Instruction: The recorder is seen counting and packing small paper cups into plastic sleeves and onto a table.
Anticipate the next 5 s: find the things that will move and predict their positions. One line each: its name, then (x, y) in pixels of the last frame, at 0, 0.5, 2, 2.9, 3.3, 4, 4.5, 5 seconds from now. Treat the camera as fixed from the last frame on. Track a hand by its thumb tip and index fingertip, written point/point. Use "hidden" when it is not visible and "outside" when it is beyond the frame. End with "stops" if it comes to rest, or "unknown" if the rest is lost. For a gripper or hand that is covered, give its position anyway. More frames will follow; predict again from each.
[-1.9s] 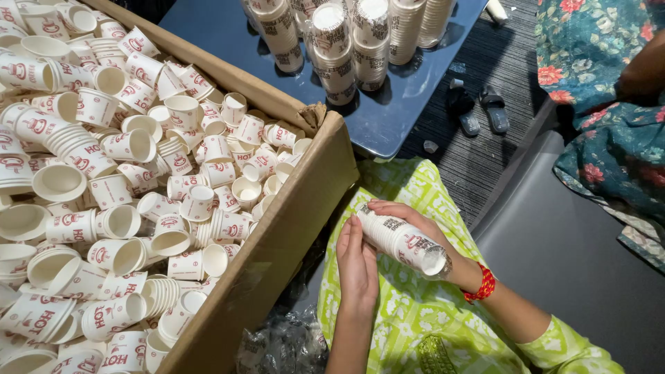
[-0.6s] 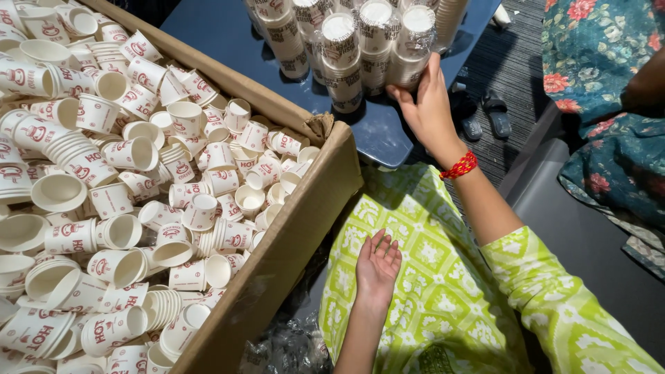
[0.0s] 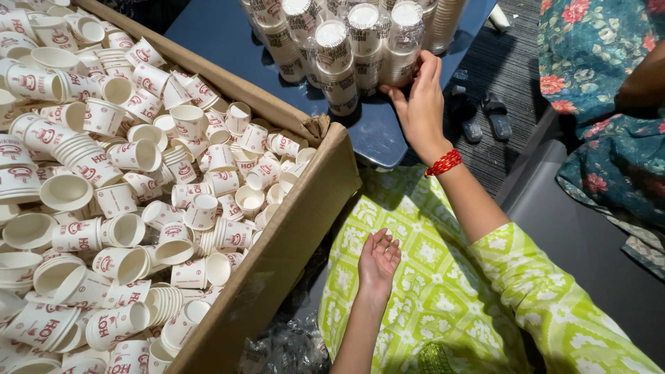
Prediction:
upside-down stack of paper cups: hidden hidden hidden (383, 212) (390, 132) (370, 126) stops
handful of small paper cups: hidden hidden (114, 100) (353, 213) (398, 242) (379, 243) (378, 240) (387, 241)
small white paper cup: hidden hidden hidden hidden hidden (400, 213) (389, 121) hidden
left hand: (369, 236)/(385, 231) (381, 234)/(386, 228) (171, 154)/(151, 121) (390, 234)/(368, 224) (408, 252)/(398, 253) (375, 231)/(389, 223) (386, 238)/(396, 231) (404, 254)/(405, 242)
right hand: (386, 84)/(417, 53) (395, 96)/(408, 82) (401, 113)/(402, 107) (392, 222)/(380, 203) (382, 129)/(389, 107) (404, 223)/(400, 204) (381, 134)/(388, 112) (380, 236)/(376, 229)

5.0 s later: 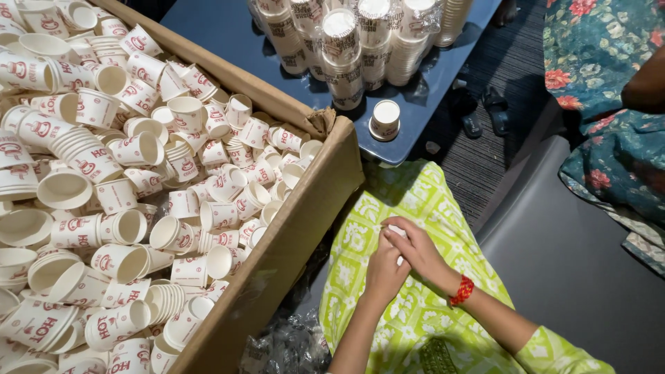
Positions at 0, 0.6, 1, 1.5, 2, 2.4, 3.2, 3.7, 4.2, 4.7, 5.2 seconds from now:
upside-down stack of paper cups: (384, 119) (384, 119) (382, 126) (400, 126) (396, 119) (384, 122) stops
handful of small paper cups: (396, 239) (380, 235) (375, 232) (400, 114) hidden hidden hidden hidden hidden hidden hidden
small white paper cup: hidden (427, 124) (378, 121) hidden hidden hidden hidden hidden hidden hidden hidden
few nested small paper cups: hidden hidden hidden hidden hidden hidden hidden hidden (250, 209) (240, 218) (232, 162)
left hand: (413, 252)/(413, 240) (390, 233)/(387, 218) (391, 231)/(377, 215) (430, 114)/(394, 95) (417, 121)/(390, 110) (401, 164)/(382, 134) (266, 286)/(265, 277) (278, 281)/(280, 272) (296, 273)/(300, 265) (307, 256)/(301, 243) (356, 254)/(356, 245)
right hand: (389, 234)/(384, 226) (406, 130)/(430, 101) (359, 132)/(392, 94) (380, 135)/(385, 119) (395, 167)/(460, 131) (351, 171)/(368, 116) (249, 222)/(201, 203) (255, 193)/(238, 187) (271, 209)/(243, 205) (263, 228)/(221, 215) (245, 179)/(209, 143)

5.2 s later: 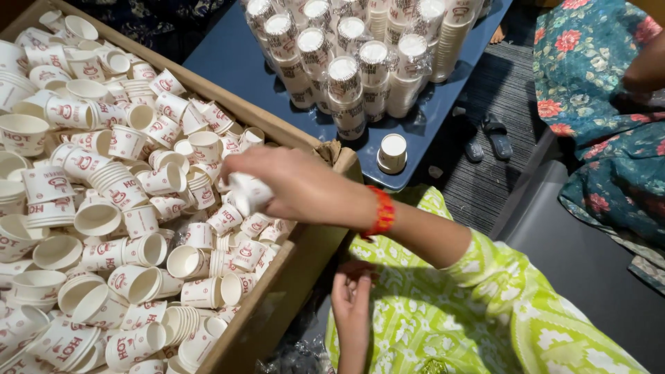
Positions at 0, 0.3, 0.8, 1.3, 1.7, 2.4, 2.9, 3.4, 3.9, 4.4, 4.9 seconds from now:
few nested small paper cups: (249, 192) (410, 144) (405, 160) (442, 180) (438, 155) (402, 149) hidden hidden hidden hidden hidden
bunch of small paper cups: hidden hidden hidden hidden hidden hidden hidden hidden hidden (261, 237) (311, 148)
left hand: (366, 277)/(365, 268) (387, 276)/(389, 269) (399, 272)/(407, 270) (407, 230)/(389, 197) (416, 159)/(391, 132) (415, 165)/(393, 139) (418, 166)/(388, 141) (419, 174)/(391, 143) (421, 172)/(392, 141) (420, 170)/(394, 137) (419, 166)/(399, 144)
right hand: (261, 207)/(229, 176) (393, 153)/(393, 119) (395, 157)/(392, 130) (417, 195)/(433, 169) (438, 158)/(440, 140) (389, 166)/(398, 136) (252, 230)/(234, 198) (295, 218)/(285, 198) (290, 222)/(251, 201) (280, 230)/(257, 220) (322, 143)/(312, 126)

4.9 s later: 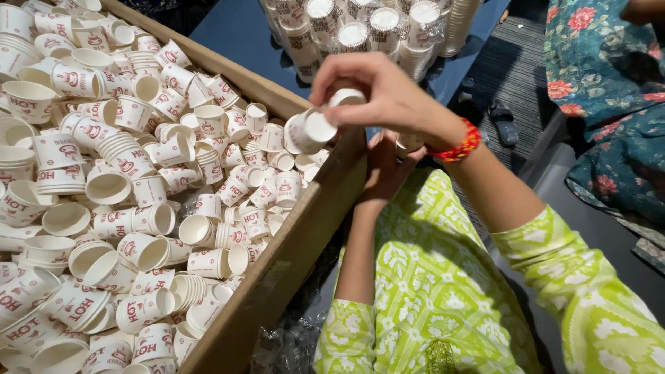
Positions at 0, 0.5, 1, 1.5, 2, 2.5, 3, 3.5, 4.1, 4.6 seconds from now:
upside-down stack of paper cups: (408, 143) (404, 137) (406, 138) (404, 137) (410, 136) (409, 134) (401, 132) (399, 131) (400, 132) (426, 107)
bunch of small paper cups: (317, 127) (415, 122) (417, 112) (409, 118) (410, 121) (409, 128) hidden hidden hidden hidden
small white paper cups: hidden hidden hidden hidden hidden hidden hidden (206, 292) (208, 302) (426, 92)
left hand: (426, 150)/(405, 127) (426, 147)/(398, 113) (422, 149)/(402, 114) (415, 153)/(394, 121) (421, 158)/(398, 122) (417, 168)/(387, 126) (192, 289)/(153, 269) (229, 277)/(212, 285) (123, 351)/(187, 308) (405, 30)/(431, 60)
right hand: (329, 121)/(319, 104) (420, 115)/(420, 109) (401, 119)/(400, 102) (423, 85)/(395, 109) (430, 80)/(403, 109) (429, 106)/(399, 121) (423, 105)/(395, 118) (423, 102)/(394, 114) (425, 103)/(396, 114) (439, 104)/(406, 102)

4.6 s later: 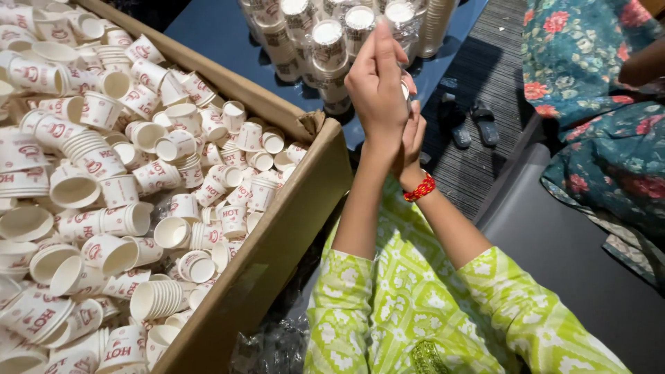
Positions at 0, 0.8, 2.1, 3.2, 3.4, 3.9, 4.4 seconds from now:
upside-down stack of paper cups: (406, 108) (393, 115) (389, 112) (387, 116) (387, 119) (381, 121) (381, 121)
small white paper cups: (401, 93) (391, 109) hidden hidden hidden hidden hidden
short stack of small paper cups: hidden hidden (171, 227) (180, 221) (281, 201) (375, 226) (431, 204)
few nested red-printed paper cups: hidden hidden hidden hidden (311, 218) (395, 250) (372, 220)
left hand: (381, 31)/(406, 62) (410, 88)/(394, 71) (407, 97)/(388, 94) (412, 104)/(378, 86) (412, 111)/(372, 87) (365, 240)/(365, 210) (359, 220)/(370, 205)
right hand: (418, 106)/(387, 103) (393, 105)/(402, 98) (217, 232)/(195, 211) (210, 243)/(168, 200) (285, 241)/(270, 177) (379, 252)/(369, 198) (452, 175)/(415, 189)

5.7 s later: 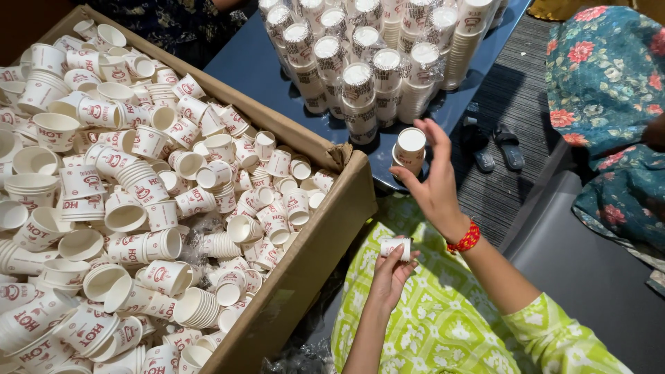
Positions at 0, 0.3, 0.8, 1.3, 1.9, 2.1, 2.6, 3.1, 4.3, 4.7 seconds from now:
upside-down stack of paper cups: (408, 154) (406, 152) (406, 152) (406, 152) (408, 140) (408, 138) (412, 145) stops
few nested red-printed paper cups: (395, 249) (395, 250) (393, 248) (391, 259) (392, 225) (389, 167) hidden hidden hidden hidden
small white paper cup: hidden hidden hidden (431, 180) (409, 128) hidden hidden hidden hidden hidden
bunch of nested paper cups: (196, 309) (196, 309) (196, 309) (196, 309) (196, 309) (196, 309) (196, 309) (202, 307) (244, 296) (417, 270)
left hand: (400, 247)/(402, 238) (387, 243)/(396, 238) (396, 246)/(392, 238) (389, 252)/(389, 249) (413, 226)/(387, 210) (413, 167)/(375, 148) (430, 175)/(391, 141) (219, 294)/(182, 275) (277, 329)/(236, 320) (425, 295)/(414, 267)
right hand: (392, 166)/(427, 123) (398, 256)/(400, 236) (405, 261)/(401, 237) (415, 194)/(429, 161) (394, 148)/(417, 130) (398, 149)/(417, 133) (394, 159)/(419, 140) (391, 164)/(416, 138) (437, 265)/(444, 245) (430, 248)/(420, 235)

